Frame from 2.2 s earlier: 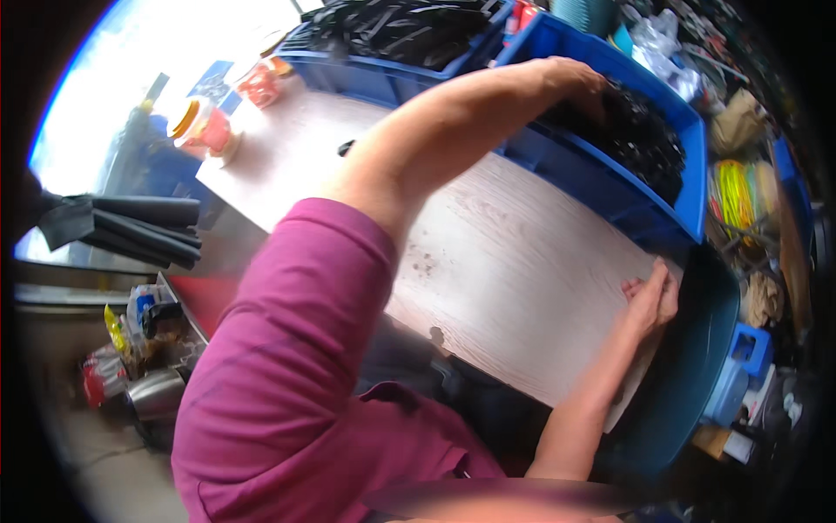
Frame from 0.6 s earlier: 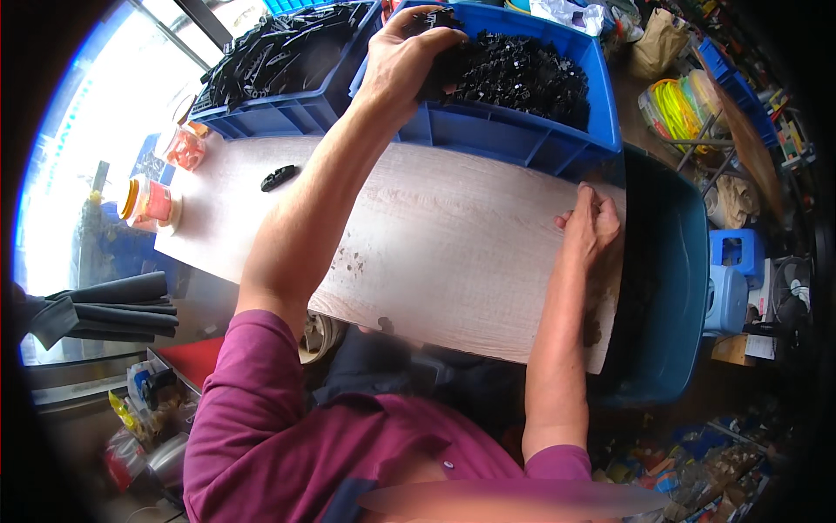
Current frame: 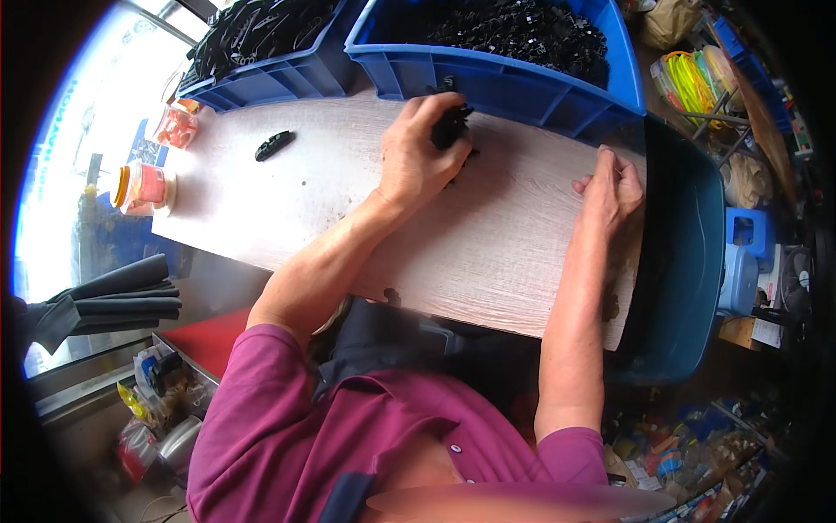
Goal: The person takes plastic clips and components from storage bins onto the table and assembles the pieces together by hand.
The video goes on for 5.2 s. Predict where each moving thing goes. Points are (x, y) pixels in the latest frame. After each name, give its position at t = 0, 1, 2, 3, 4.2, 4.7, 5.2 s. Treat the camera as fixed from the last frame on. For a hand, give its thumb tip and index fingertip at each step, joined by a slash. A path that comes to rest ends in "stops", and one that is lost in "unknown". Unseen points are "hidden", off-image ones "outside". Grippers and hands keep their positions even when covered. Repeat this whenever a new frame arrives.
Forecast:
handful of small black plastic parts: (448, 127) (449, 147) stops
handful of small black plastic parts: hidden hidden hidden (512, 37) (477, 5) outside (461, 9)
left hand: (461, 131)/(459, 98) (528, 59)/(530, 0) (532, 69)/(535, 26) (490, 46)/(515, 34) (491, 8)/outside (525, 2)/outside (492, 33)/outside
right hand: (605, 148)/(596, 156) (600, 147)/(593, 156) (604, 151)/(599, 160) (599, 149)/(589, 155) (589, 137)/(583, 144) (595, 146)/(589, 159) (598, 148)/(591, 156)

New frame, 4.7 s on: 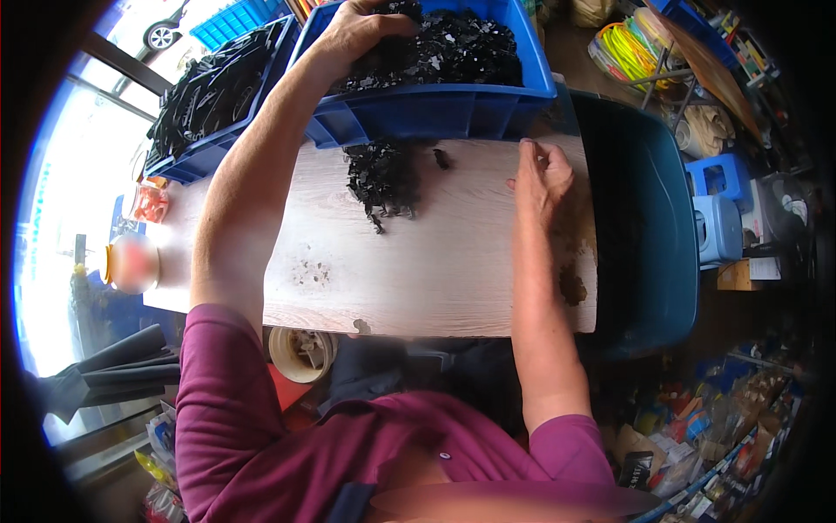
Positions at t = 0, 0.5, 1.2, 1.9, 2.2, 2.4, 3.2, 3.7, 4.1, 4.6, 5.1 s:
handful of small black plastic parts: (396, 26) (356, 54) (418, 164) hidden hidden hidden hidden hidden hidden hidden hidden
small black plastic piece: hidden hidden hidden hidden (381, 242) (374, 245) (336, 262) (353, 265) hidden hidden hidden
black plastic clip: hidden (237, 208) (237, 208) (237, 208) (237, 208) (237, 208) (237, 208) (237, 208) (255, 193) (282, 223) (350, 261)
left hand: (417, 26)/(419, 5) (385, 68)/(371, 37) (431, 173)/(422, 132) (381, 264)/(387, 248) (381, 265)/(386, 253) (369, 252)/(365, 242) (340, 270)/(323, 267) (350, 276)/(332, 258) (253, 205)/(240, 194) (283, 233)/(274, 220) (349, 279)/(353, 254)
right hand: (524, 140)/(523, 154) (527, 141)/(524, 150) (527, 140)/(525, 151) (529, 135)/(529, 143) (532, 132)/(532, 138) (538, 132)/(539, 139) (406, 214)/(412, 204) (365, 260)/(370, 255) (371, 246)/(374, 242) (363, 240)/(368, 234) (371, 249)/(373, 246)

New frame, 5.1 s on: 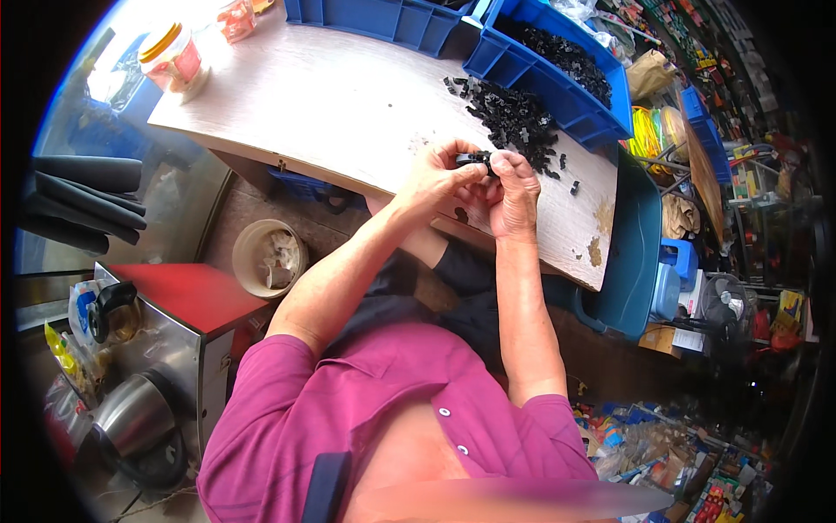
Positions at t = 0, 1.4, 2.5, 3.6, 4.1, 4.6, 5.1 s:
black plastic clip: (474, 161) (561, 185) hidden hidden hidden hidden hidden
left hand: (485, 170)/(485, 155) (474, 160)/(476, 156) (438, 247)/(429, 227) outside outside outside outside
right hand: (497, 160)/(499, 159) (584, 192)/(565, 200) (570, 212)/(565, 219) (512, 151)/(508, 155) (449, 98)/(445, 107) (458, 94)/(448, 100) (456, 91)/(447, 100)

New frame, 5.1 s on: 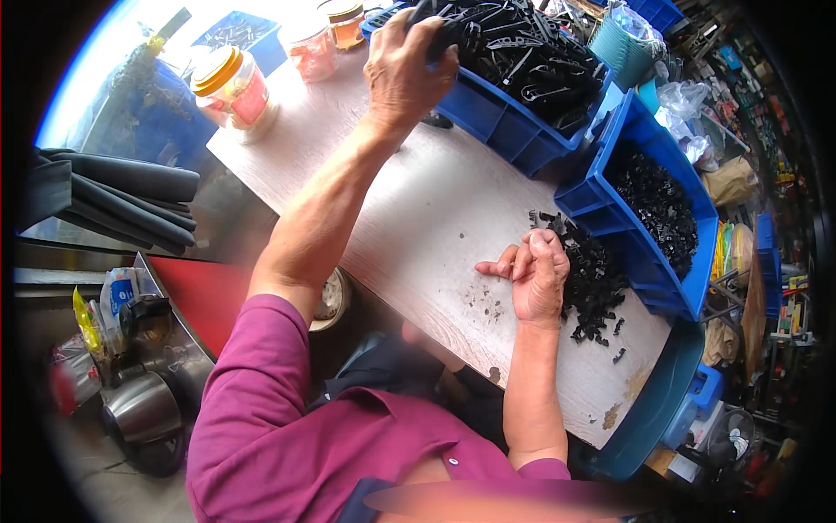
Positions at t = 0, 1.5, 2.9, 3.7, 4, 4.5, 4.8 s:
handful of black plastic clips: (436, 37) (408, 129) (408, 129) hidden hidden hidden hidden
handful of black plastic clips: hidden hidden (416, 70) (429, 127) stops
handful of black plastic clips: hidden hidden hidden hidden hidden (473, 14) (475, 32)
left hand: (454, 48)/(436, 16) (554, 12)/outside (428, 63)/(421, 46) (454, 3)/outside (493, 12)/outside (482, 26)/(474, 5) (485, 26)/(485, 14)

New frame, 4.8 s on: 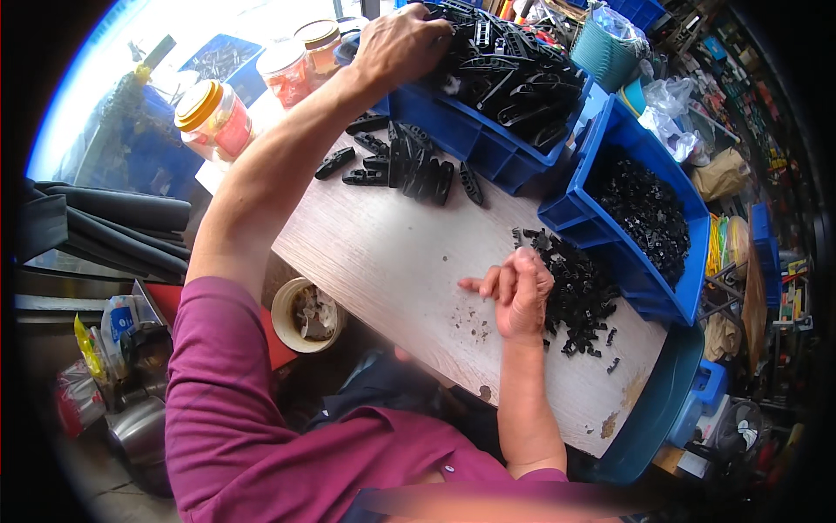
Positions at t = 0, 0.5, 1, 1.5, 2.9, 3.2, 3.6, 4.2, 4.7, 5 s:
handful of black plastic clips: (438, 46) (353, 115) hidden hidden hidden hidden hidden hidden hidden hidden
handful of black plastic clips: hidden hidden hidden hidden hidden hidden hidden hidden (537, 90) (516, 85)
left hand: (447, 38)/(447, 26) (372, 98)/(367, 88) (431, 95)/(398, 58) (557, 128)/(564, 81) (401, 133)/(392, 129) (417, 146)/(404, 140) (410, 124)/(402, 119) (572, 117)/(584, 65) (525, 86)/(541, 78) (516, 89)/(520, 79)

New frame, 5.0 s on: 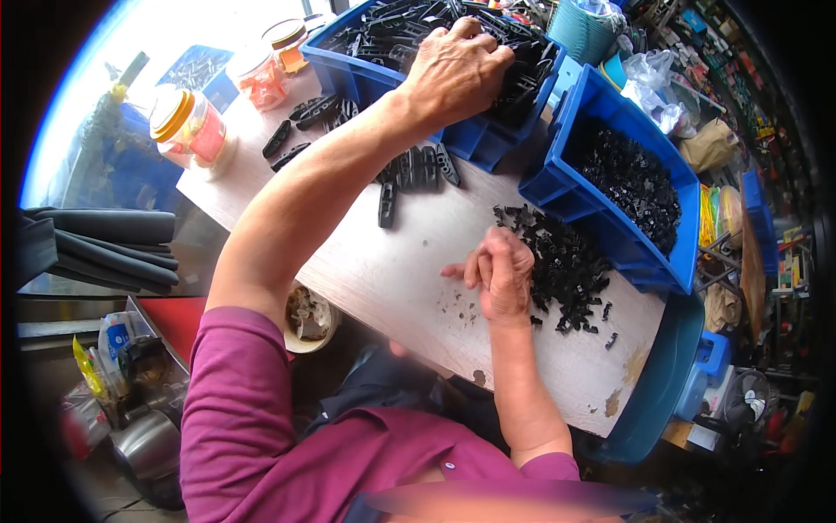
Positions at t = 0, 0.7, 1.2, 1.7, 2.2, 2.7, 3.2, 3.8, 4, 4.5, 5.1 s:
handful of black plastic clips: (494, 63) (373, 96) (382, 159) (382, 159) (382, 159) hidden hidden hidden hidden hidden hidden
handful of black plastic clips: hidden hidden hidden (444, 30) (423, 39) (389, 129) (377, 145) hidden hidden hidden hidden
handful of black plastic clips: hidden hidden hidden hidden hidden hidden hidden hidden (528, 79) (501, 77) (397, 109)
left hand: (495, 69)/(500, 59) (379, 117)/(384, 95) (438, 78)/(405, 22) (450, 42)/(452, 16) (432, 36)/(428, 13) (393, 130)/(389, 100) (415, 251)/(432, 223) (543, 100)/(543, 41) (543, 96)/(534, 55) (492, 83)/(504, 55) (402, 120)/(402, 87)
right hand: (493, 234)/(479, 252) (506, 225)/(494, 244) (498, 231)/(487, 250) (504, 228)/(492, 250) (495, 231)/(486, 251) (486, 231)/(480, 252) (499, 221)/(480, 244) (505, 225)/(492, 248) (493, 228)/(484, 254) (507, 225)/(492, 252) (480, 232)/(475, 254)

